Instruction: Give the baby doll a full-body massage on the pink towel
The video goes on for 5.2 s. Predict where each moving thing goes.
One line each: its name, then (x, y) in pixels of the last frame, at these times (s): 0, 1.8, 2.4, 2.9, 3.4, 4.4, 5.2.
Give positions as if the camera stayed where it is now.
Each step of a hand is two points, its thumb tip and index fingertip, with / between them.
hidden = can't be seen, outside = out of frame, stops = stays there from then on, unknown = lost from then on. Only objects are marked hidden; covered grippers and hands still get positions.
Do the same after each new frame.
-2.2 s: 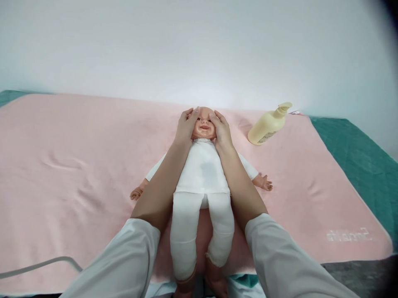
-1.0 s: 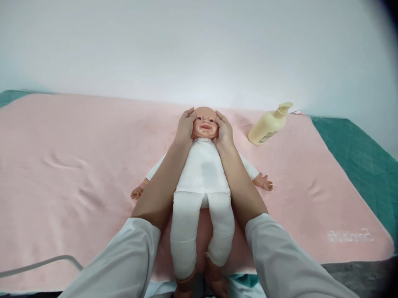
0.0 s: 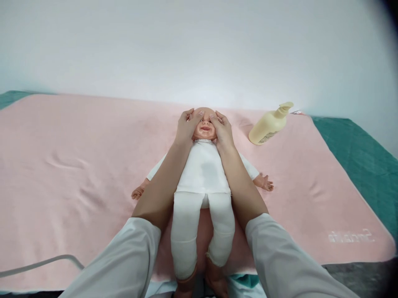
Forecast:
left hand: (202, 112)/(195, 110) (201, 114)/(195, 110) (195, 113)/(196, 110) (193, 110)/(196, 110) (201, 113)/(195, 110) (193, 115)/(194, 108) (200, 113)/(195, 109)

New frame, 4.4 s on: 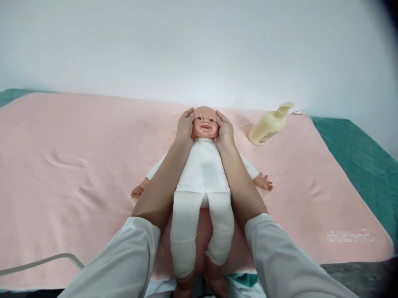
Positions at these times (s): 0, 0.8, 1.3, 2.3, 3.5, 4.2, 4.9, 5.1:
left hand: (193, 115)/(194, 107) (201, 113)/(196, 109) (199, 113)/(196, 109) (194, 109)/(190, 105) (206, 135)/(196, 114) (202, 131)/(190, 113) (204, 130)/(192, 113) (206, 134)/(193, 114)
right hand: (215, 118)/(216, 110) (211, 114)/(215, 110) (215, 115)/(215, 110) (218, 113)/(217, 114) (207, 133)/(219, 119) (214, 130)/(219, 117) (211, 132)/(218, 116) (205, 135)/(218, 116)

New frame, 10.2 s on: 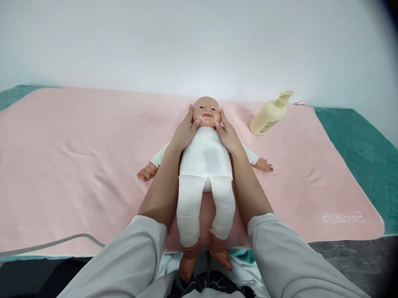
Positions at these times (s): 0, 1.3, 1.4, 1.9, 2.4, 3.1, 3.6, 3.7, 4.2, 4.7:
right hand: (214, 120)/(220, 107) (214, 121)/(220, 106) (214, 120)/(220, 106) (215, 120)/(220, 107) (207, 123)/(219, 107) (211, 121)/(220, 106) (215, 120)/(219, 106) (214, 120)/(219, 106) (207, 124)/(220, 107) (207, 123)/(219, 107)

